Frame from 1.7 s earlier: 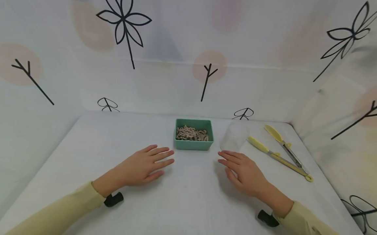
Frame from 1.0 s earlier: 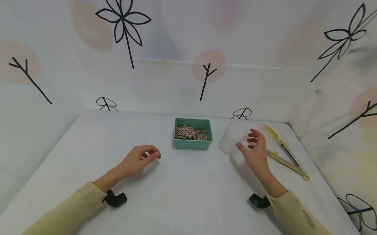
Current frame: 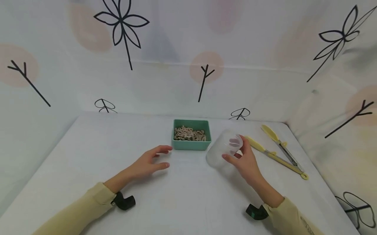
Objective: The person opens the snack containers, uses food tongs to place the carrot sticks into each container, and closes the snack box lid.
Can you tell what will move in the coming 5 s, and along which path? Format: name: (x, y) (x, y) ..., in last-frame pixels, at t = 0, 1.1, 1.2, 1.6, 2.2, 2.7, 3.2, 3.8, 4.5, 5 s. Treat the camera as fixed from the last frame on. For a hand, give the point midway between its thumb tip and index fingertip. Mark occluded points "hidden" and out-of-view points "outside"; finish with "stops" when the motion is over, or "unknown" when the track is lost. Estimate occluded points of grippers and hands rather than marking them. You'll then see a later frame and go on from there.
clear plastic jar: (223, 150) (188, 164) (188, 164) (188, 165) (186, 166) (184, 164) (183, 164) (183, 164) (181, 166) (178, 160)
clear round lid: (232, 140) (207, 155) (206, 156) (207, 160) (204, 162) (203, 159) (202, 161) (203, 160) (203, 162) (212, 163)
left hand: (176, 157) (193, 168) (191, 167) (191, 169) (190, 169) (187, 167) (186, 166) (186, 165) (185, 166) (178, 159)
right hand: (235, 145) (208, 159) (209, 156) (209, 152) (208, 156) (207, 154) (207, 158) (207, 159) (209, 163) (215, 161)

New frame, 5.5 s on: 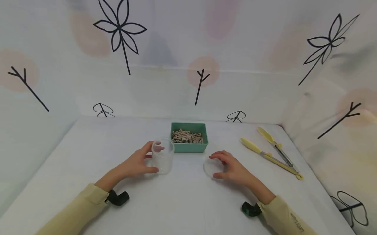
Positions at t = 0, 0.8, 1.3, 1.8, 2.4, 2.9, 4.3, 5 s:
yellow food tongs: (273, 153) (273, 153) (273, 153) (273, 153) (272, 152) (272, 152) (256, 143) (241, 140)
left hand: (165, 157) (164, 149) (162, 148) stops
right hand: (216, 167) (219, 164) (228, 156) (269, 145) (284, 151) (281, 155) (260, 151) (245, 146)

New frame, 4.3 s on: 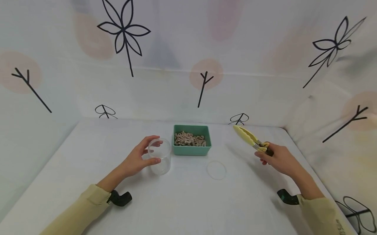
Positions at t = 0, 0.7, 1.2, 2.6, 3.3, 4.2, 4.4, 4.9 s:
yellow food tongs: (260, 146) (245, 144) (227, 139) (216, 135) (218, 130) (196, 137) stops
bunch of brownish snack sticks: hidden hidden hidden (184, 136) (186, 128) (159, 139) (161, 142) (161, 164)
right hand: (264, 154) (249, 149) (231, 144) (222, 139) (223, 134) (202, 141) stops

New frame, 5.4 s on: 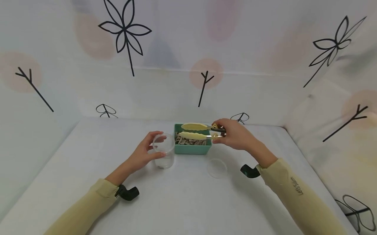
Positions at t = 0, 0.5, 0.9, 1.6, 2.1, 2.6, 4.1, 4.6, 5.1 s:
yellow food tongs: (213, 133) (215, 134) (211, 134) (210, 132) (215, 132) (217, 129) (196, 137) (197, 136) (207, 130)
bunch of brownish snack sticks: hidden hidden hidden (182, 134) (185, 133) (184, 127) (160, 137) (161, 139) (165, 161)
right hand: (218, 135) (221, 136) (216, 133) (214, 135) (220, 133) (222, 132) (200, 139) (201, 139) (212, 134)

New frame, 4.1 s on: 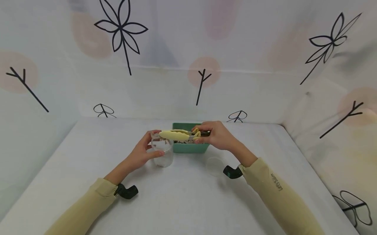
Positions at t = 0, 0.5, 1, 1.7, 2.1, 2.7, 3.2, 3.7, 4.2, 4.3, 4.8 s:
yellow food tongs: (194, 135) (195, 135) (205, 128) (219, 129) (214, 131) (215, 131) (216, 128) (214, 130) (214, 128) (214, 126) (217, 124)
bunch of brownish snack sticks: (158, 136) (159, 138) (163, 160) hidden hidden hidden hidden hidden hidden hidden hidden
bunch of brownish snack sticks: hidden hidden hidden hidden hidden (190, 136) (186, 132) (183, 133) (182, 130) (182, 128) (182, 125)
right hand: (198, 138) (199, 138) (210, 132) (222, 131) (218, 133) (220, 133) (221, 130) (219, 131) (220, 129) (220, 128) (222, 126)

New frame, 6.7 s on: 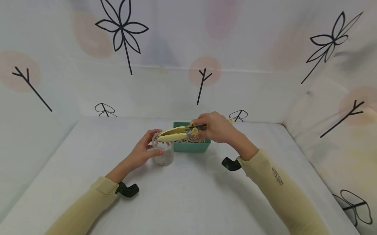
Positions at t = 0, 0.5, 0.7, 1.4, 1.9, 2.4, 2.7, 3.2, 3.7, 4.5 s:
yellow food tongs: (192, 131) (191, 129) (191, 129) (194, 126) (214, 129) (213, 131) (212, 132) (209, 132) (213, 131) (219, 126)
bunch of brownish snack sticks: (156, 140) (157, 142) (158, 143) (164, 158) hidden hidden hidden hidden hidden hidden
bunch of brownish snack sticks: hidden hidden hidden hidden hidden hidden hidden (181, 135) (183, 134) (185, 126)
right hand: (198, 132) (196, 130) (196, 130) (201, 128) (219, 131) (218, 133) (217, 133) (215, 133) (219, 134) (226, 129)

